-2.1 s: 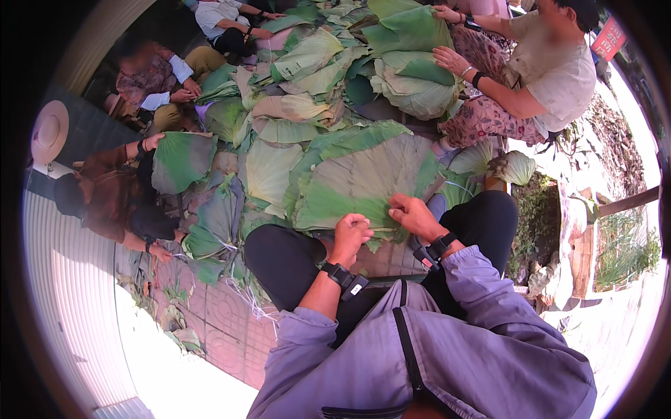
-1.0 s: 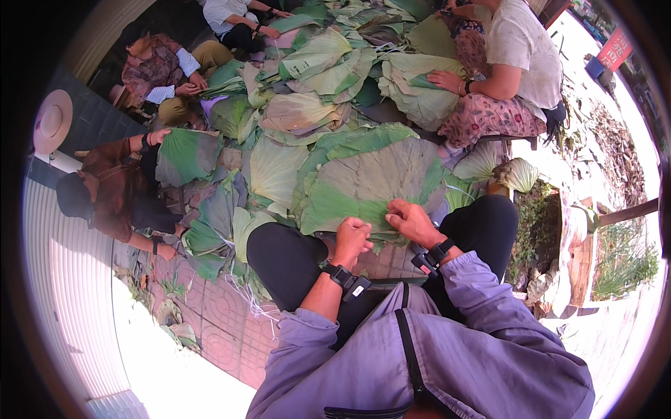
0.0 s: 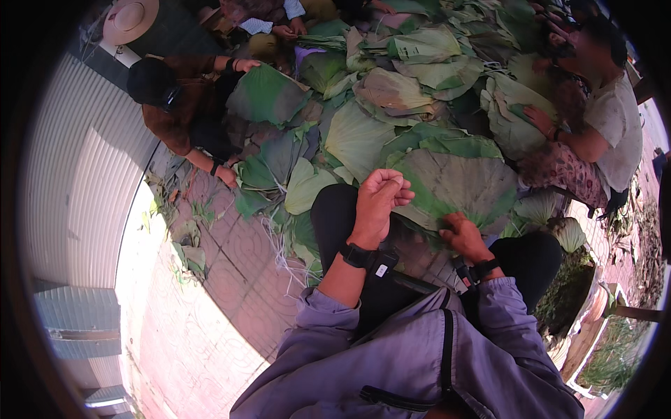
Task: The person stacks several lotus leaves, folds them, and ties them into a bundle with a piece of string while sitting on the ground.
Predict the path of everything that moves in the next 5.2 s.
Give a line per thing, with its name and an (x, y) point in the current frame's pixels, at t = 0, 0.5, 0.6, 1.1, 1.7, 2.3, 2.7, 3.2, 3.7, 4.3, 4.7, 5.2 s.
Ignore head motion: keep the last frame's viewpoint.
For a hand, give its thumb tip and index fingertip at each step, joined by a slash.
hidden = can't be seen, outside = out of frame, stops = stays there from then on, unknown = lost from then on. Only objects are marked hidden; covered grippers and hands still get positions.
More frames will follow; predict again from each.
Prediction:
fan-shaped green lotus leaf with pale underside: (306, 185) (306, 185) (306, 185) (306, 185) (306, 185) (306, 185) (305, 181) (309, 173) (310, 149) (351, 108) (487, 160) (468, 184)
left hand: (397, 179)/(399, 177) (276, 208)/(277, 203) (281, 222)/(282, 219) (327, 278)/(327, 282) (320, 254)/(315, 254) (304, 220)/(302, 219) (303, 214)/(302, 214) (300, 206)/(300, 209) (306, 183)/(304, 181) (311, 147)/(313, 134) (434, 191)/(436, 172) (432, 226)/(432, 208)
right hand: (443, 234)/(445, 221) (445, 233)/(447, 222) (447, 233)/(449, 223) (450, 232)/(452, 224) (453, 234)/(456, 228) (453, 234)/(456, 231) (457, 236)/(460, 235) (457, 237)/(459, 236) (455, 235)/(457, 234) (442, 227)/(445, 224) (442, 227)/(444, 221) (442, 229)/(442, 219)

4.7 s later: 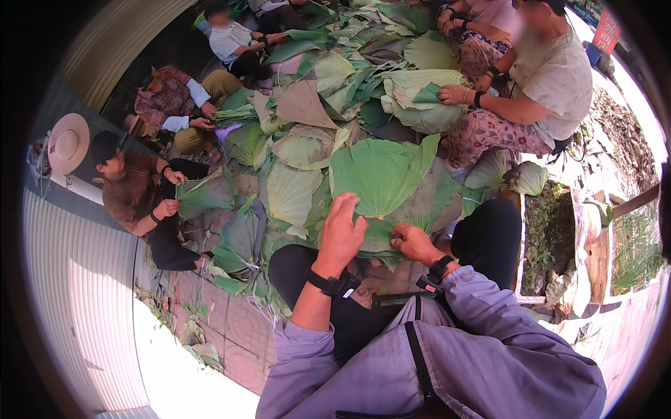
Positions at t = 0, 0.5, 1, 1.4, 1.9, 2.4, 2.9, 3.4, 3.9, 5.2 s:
fan-shaped green lotus leaf with pale underside: (380, 176) (388, 198) (384, 197) (387, 198) (380, 203) (376, 204) (381, 204) (384, 207) stops
left hand: (361, 220)/(355, 202) (384, 245)/(377, 229) (386, 247)/(378, 231) (388, 249)/(381, 232) (384, 243)/(377, 230) (386, 246)/(383, 232) (388, 249)/(384, 233) (390, 252)/(387, 237) (393, 256)/(391, 240) (394, 256)/(391, 242)
right hand: (395, 242)/(395, 235) (395, 244)/(393, 234) (397, 236)/(395, 228) (404, 223)/(405, 226) (407, 226)/(405, 226) (406, 226)/(405, 225) (416, 221)/(418, 223) (422, 223)/(424, 226) (425, 215)/(423, 213) (401, 238)/(401, 230)

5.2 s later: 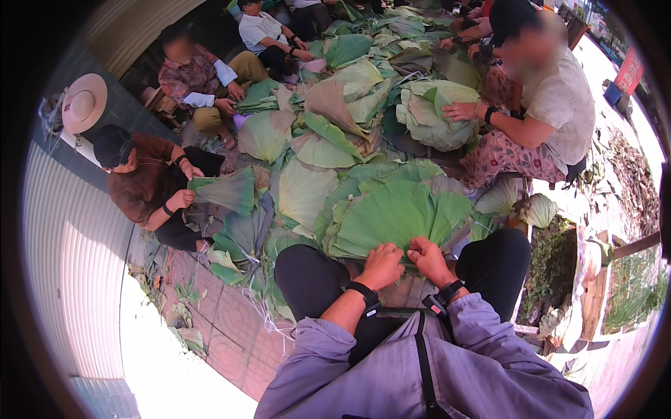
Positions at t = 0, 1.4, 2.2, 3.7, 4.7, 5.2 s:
bunch of folded dark green lotus leaves: (279, 247) (279, 247) (279, 247) (279, 247) (264, 260) (265, 260)
left hand: (400, 269)/(399, 255) (271, 234)/(270, 223) (333, 337)/(333, 340) (330, 324)/(329, 323) (297, 304)/(298, 308) (296, 305)/(296, 307)
right hand: (409, 252)/(411, 244) (409, 252)/(411, 245) (422, 248)/(421, 243) (424, 249)/(421, 245) (429, 250)/(429, 248) (430, 250)/(429, 249)

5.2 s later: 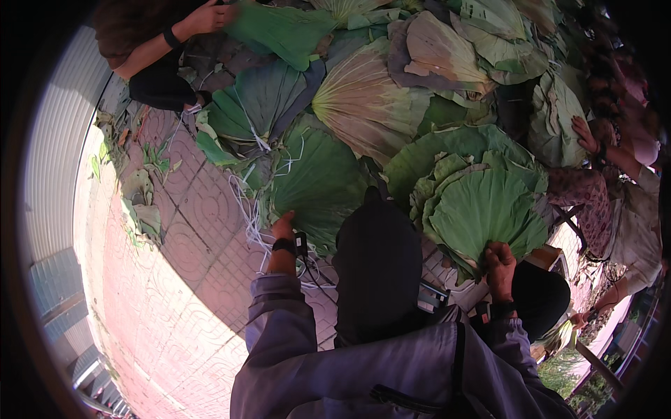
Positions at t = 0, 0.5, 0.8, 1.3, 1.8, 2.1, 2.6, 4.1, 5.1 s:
bunch of folded dark green lotus leaves: (317, 185) (315, 183) (319, 176) (319, 181) (341, 180) (368, 176) (388, 126) (525, 237) (528, 234)
left hand: (293, 212)/(290, 212) (286, 200)/(289, 196) (292, 196)/(291, 191) (297, 205)/(293, 198) (318, 220)/(313, 209) (316, 218)/(315, 204) (281, 156)/(276, 127) (466, 219)/(464, 192) (469, 216)/(466, 190)
right hand: (489, 253)/(490, 251) (489, 251)/(489, 250) (487, 249)/(488, 250) (484, 246)/(484, 246) (483, 245)/(482, 245) (478, 242)/(478, 240) (471, 238)/(474, 234) (467, 255)/(468, 241) (487, 312)/(483, 298)

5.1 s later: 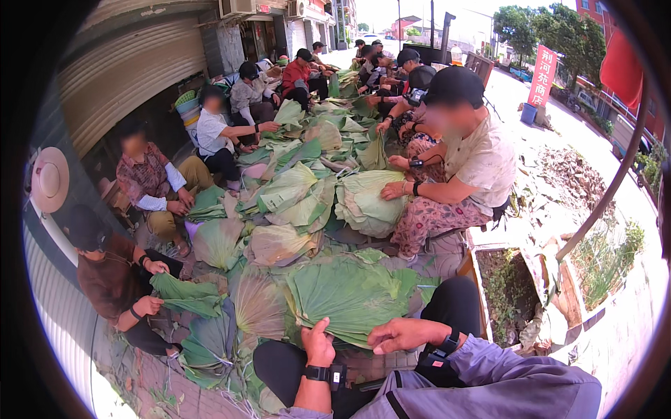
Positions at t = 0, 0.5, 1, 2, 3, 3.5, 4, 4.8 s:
bunch of folded dark green lotus leaves: (346, 296) (344, 295) (341, 290) (338, 286) (326, 294) (323, 293) (285, 294) (240, 291)
wrinkled lotus leaf with yellow-green ribbed underside: hidden hidden hidden hidden (344, 293) (358, 280) (385, 248) (340, 304)
left hand: (327, 321)/(318, 310) (332, 319)/(327, 312) (335, 321)/(332, 311) (339, 327)/(334, 315) (341, 325)/(340, 315) (319, 318)/(316, 309) (267, 325)/(264, 317) (225, 338)/(223, 325)
right hand: (377, 354)/(374, 350) (346, 325)/(345, 312) (343, 314)/(343, 307) (334, 321)/(343, 314) (364, 315)/(359, 307) (391, 291)/(386, 281) (406, 254)/(402, 237) (376, 330)/(368, 324)

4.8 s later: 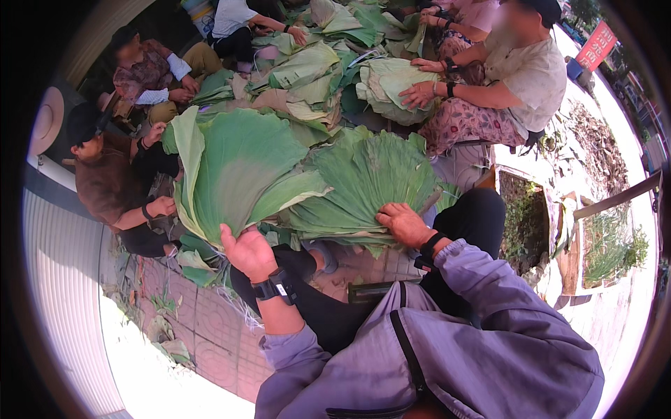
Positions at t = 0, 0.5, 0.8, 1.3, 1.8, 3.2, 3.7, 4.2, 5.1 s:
bunch of folded dark green lotus leaves: (241, 170) (288, 170) (309, 166) (315, 173) (327, 178) (341, 167) (333, 167) (321, 184) (317, 188)
wrinkled lotus leaf with yellow-green ribbed underside: (369, 183) (403, 178) stops
left hand: (220, 227)/(220, 212) (255, 212)/(254, 198) (281, 205)/(278, 194) (296, 202)/(289, 193) (304, 203)/(297, 194) (345, 209)/(334, 196) (364, 224)/(353, 200) (359, 215)/(353, 198) (347, 212)/(343, 203)
right hand: (387, 227)/(380, 219) (392, 230)/(382, 220) (394, 232)/(385, 221) (401, 235)/(398, 224) (402, 232)/(401, 227) (370, 209)/(371, 194) (341, 213)/(349, 191) (361, 206)/(356, 195) (371, 206)/(369, 204)

